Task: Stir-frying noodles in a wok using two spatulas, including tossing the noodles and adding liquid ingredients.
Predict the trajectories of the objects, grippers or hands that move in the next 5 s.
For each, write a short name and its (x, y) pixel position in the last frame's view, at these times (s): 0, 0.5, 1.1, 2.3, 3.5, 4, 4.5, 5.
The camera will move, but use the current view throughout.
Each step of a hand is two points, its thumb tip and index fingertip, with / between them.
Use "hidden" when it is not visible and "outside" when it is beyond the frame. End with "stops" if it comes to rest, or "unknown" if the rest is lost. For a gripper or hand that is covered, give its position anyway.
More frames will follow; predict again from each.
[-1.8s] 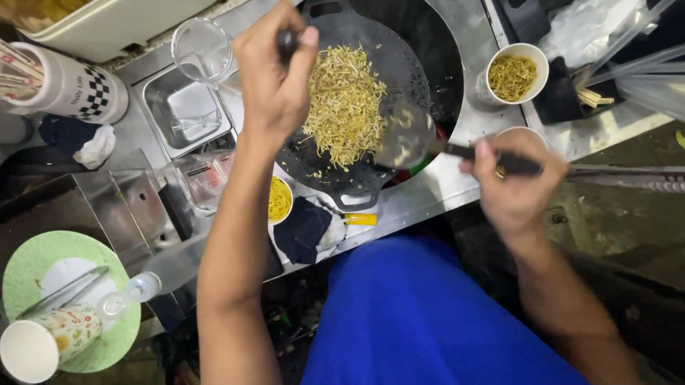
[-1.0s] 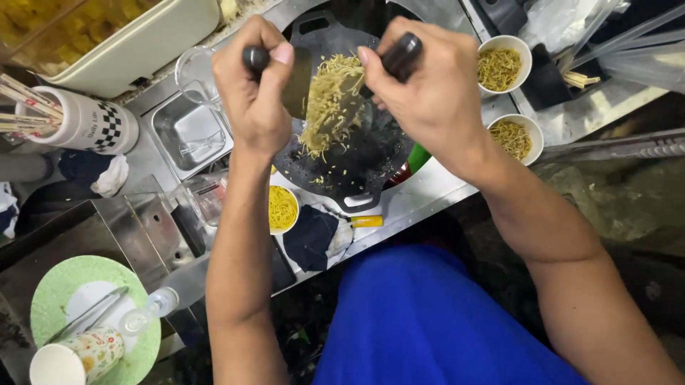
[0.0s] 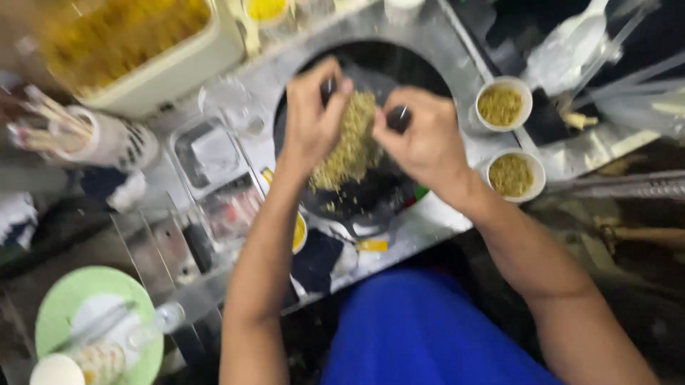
metal spatula with black handle: (329, 89) (332, 87) (297, 156) (313, 108) (280, 127) (309, 96) (314, 125) (299, 119)
metal spatula with black handle: (392, 120) (394, 139) (418, 108) (372, 103) (450, 144) (391, 132) (354, 122) (371, 123)
pile of stir-fried noodles: (349, 141) (349, 139) (342, 132) (359, 137) (352, 127) (351, 129) (341, 140) (346, 135)
left hand: (348, 81)/(332, 101) (350, 81)/(340, 103) (289, 138)/(296, 154) (321, 96)/(330, 118) (293, 107)/(298, 130) (327, 89)/(322, 109) (305, 99)/(305, 118) (312, 106)/(306, 127)
right hand: (377, 114)/(386, 123) (400, 124)/(410, 138) (437, 86)/(439, 90) (369, 97)/(374, 98) (478, 130)/(480, 135) (385, 122)/(389, 127) (354, 109)/(359, 112) (372, 116)/(379, 120)

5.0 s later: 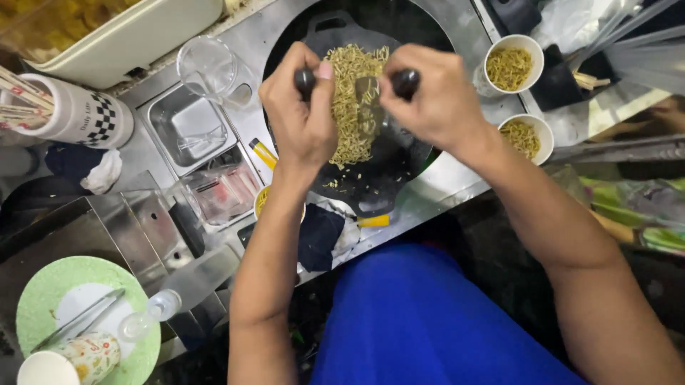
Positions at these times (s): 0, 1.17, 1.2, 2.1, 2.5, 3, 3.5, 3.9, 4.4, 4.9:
metal spatula with black handle: (306, 82) (343, 104) (342, 102) (311, 136) (338, 146) (387, 179) (385, 185) (334, 161) (325, 180) (293, 185)
metal spatula with black handle: (383, 88) (399, 102) (387, 102) (428, 76) (458, 84) (396, 110) (441, 117) (519, 205) (463, 211) (504, 197)
left hand: (321, 65)/(314, 91) (328, 80)/(320, 105) (329, 81)/(322, 107) (288, 166)/(298, 174) (399, 199)/(396, 208) (449, 257)/(424, 251) (441, 257)/(417, 257) (348, 228)/(341, 235) (331, 239)/(323, 235) (268, 206)/(270, 217)
right hand: (384, 79)/(392, 84) (375, 86)/(386, 94) (367, 87)/(377, 93) (491, 4)/(476, 36) (559, 13)/(564, 18) (393, 60)/(419, 72) (470, 91)/(481, 96) (602, 208)/(596, 214) (524, 214)/(519, 216) (561, 199)/(558, 198)

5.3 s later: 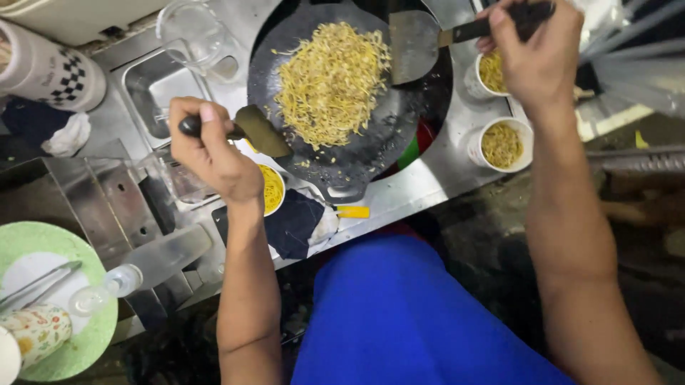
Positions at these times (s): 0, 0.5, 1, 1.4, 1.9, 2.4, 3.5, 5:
metal spatula with black handle: (238, 129) (253, 53) (271, 29) (242, 46) (287, 46) (286, 52) (285, 41) (240, 84)
metal spatula with black handle: (455, 34) (370, 41) (362, 58) (421, 66) (387, 91) (354, 45) (386, 80) outside
pile of stir-fried noodles: (332, 83) (324, 83) (324, 80) (317, 76) (329, 81) (325, 84) (329, 80) (317, 80)
left hand: (207, 110)/(222, 124) (263, 31)/(269, 62) (284, 18)/(288, 48) (263, 28)/(267, 58) (305, 37)/(302, 63) (277, 16)/(279, 46) (297, 30)/(294, 56) (249, 61)/(260, 83)
right hand: (494, 5)/(493, 11) (385, 17)/(385, 17) (366, 50)/(375, 46) (446, 54)/(444, 53) (392, 80)/(399, 87) (353, 21)/(368, 19) (408, 63)/(411, 68) outside

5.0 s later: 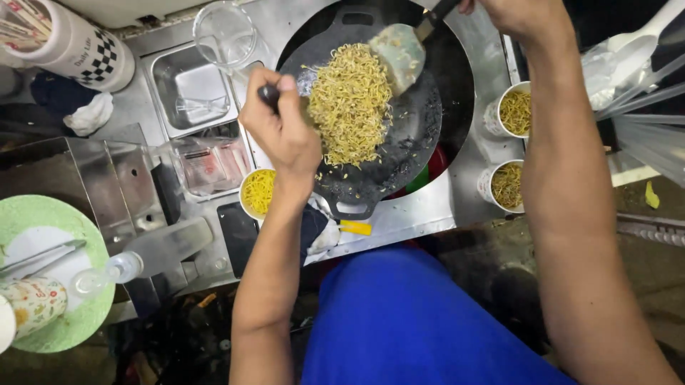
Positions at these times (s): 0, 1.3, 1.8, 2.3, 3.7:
metal spatula with black handle: (274, 98) (309, 49) (339, 65) (343, 55) (312, 100)
metal spatula with black handle: (426, 26) (451, 152) (400, 132) (396, 79) (425, 96)
pile of stir-fried noodles: (349, 105) (363, 103) (372, 104) (365, 111) (361, 107)
left hand: (287, 77)/(294, 99) (334, 40)/(323, 65) (362, 66)/(347, 83) (364, 49)/(346, 71) (303, 97)/(300, 108)
right hand: (434, 2)/(430, 13) (482, 157)/(487, 159) (415, 116)/(417, 128) (387, 72)/(412, 79) (426, 102)/(439, 104)

